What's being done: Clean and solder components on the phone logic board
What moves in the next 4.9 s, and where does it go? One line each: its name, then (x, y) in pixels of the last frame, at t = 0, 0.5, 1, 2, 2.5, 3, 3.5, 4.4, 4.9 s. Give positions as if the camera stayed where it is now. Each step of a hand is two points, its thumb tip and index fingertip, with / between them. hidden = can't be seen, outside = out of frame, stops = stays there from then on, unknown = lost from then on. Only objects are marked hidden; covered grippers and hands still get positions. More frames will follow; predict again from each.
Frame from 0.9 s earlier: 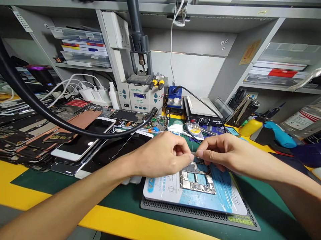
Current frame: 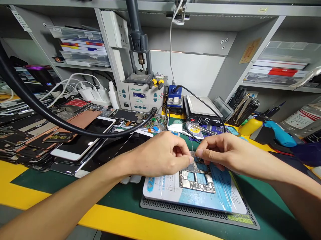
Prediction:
phone logic board: (197, 177) (197, 177) (197, 177) (197, 177) (197, 177) (197, 177) (197, 177) (196, 174) (198, 162)
thin solder wire: (192, 150) (191, 150) (192, 151) (190, 149) (190, 148) (191, 148) (195, 153) (191, 144) hidden
left hand: (192, 162)/(188, 167) (191, 160)/(188, 164) (192, 164)/(189, 168) (189, 159)/(186, 164) (192, 158)/(187, 163) (192, 158)/(187, 164) (201, 163)/(194, 170) (191, 144)/(187, 150) (187, 142)/(181, 145)
right hand: (194, 155)/(198, 163) (195, 157)/(200, 164) (195, 157)/(199, 164) (196, 156)/(200, 164) (195, 156)/(199, 163) (195, 155)/(198, 162) (197, 157)/(200, 162) (207, 194)/(201, 166) (203, 171)/(200, 155)

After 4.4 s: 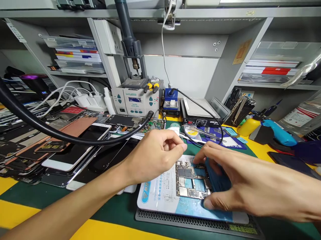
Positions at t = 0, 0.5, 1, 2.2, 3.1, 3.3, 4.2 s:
phone logic board: (193, 181) (194, 167) (209, 153) (199, 185) (199, 187) (199, 187) (196, 184)
left hand: (187, 149)/(183, 155) (182, 147)/(176, 150) (170, 131)/(165, 132) (189, 142)/(178, 148) (189, 166)/(183, 169) (191, 160)/(181, 161) (160, 142)/(153, 143)
right hand: (206, 202)/(199, 171) (200, 177)/(198, 159) (215, 142)/(206, 139) (194, 161)/(201, 167) (189, 138)/(196, 151) (191, 136)/(195, 148) (210, 200)/(197, 162)

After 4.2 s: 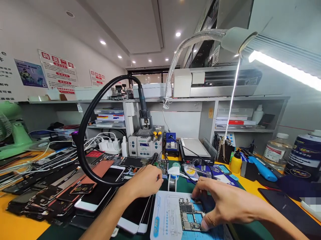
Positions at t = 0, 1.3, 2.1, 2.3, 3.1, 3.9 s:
phone logic board: (193, 215) (193, 188) (198, 194) (200, 195) (202, 196) (203, 196)
left hand: (165, 181)/(159, 182) (188, 207)/(190, 173) (188, 204)/(195, 180) (193, 210)/(195, 181) (197, 213)/(197, 182) (198, 210)/(198, 183)
right hand: (205, 231)/(195, 198) (195, 178)/(194, 176) (191, 170)/(188, 180) (191, 171)/(185, 183) (191, 174)/(188, 185) (190, 176)/(192, 187)

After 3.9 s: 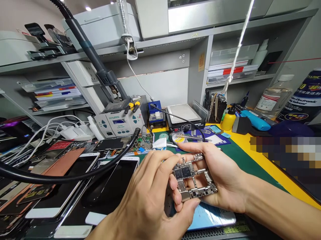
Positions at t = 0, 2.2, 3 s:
phone logic board: (194, 177) (184, 196) (184, 196)
metal tweezers: (190, 137) (192, 136) (214, 110)
left hand: (187, 191)/(185, 160) (182, 216)/(174, 188) (183, 214)/(174, 188)
right hand: (177, 149)/(177, 167) (197, 129)/(197, 125) (215, 102)/(216, 105)

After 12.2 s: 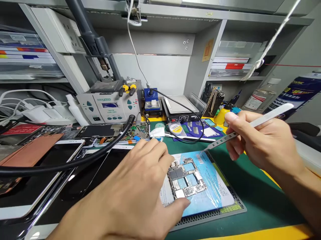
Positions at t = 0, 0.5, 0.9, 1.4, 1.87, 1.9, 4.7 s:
metal tweezers: (248, 127) (247, 135) (242, 141) (268, 134) (231, 171) (232, 172) (225, 193)
left hand: (184, 196)/(172, 178) (182, 196)/(172, 175) (182, 200)/(174, 171) (182, 203)/(176, 176) (182, 202)/(178, 174) (181, 202)/(178, 174) (175, 194)/(175, 174)
right hand: (224, 115)/(237, 139) (206, 134)/(231, 157) (200, 145)/(212, 162) (218, 143)/(213, 156) (188, 181)/(204, 190) (187, 182)/(204, 191) (194, 194)/(203, 201)

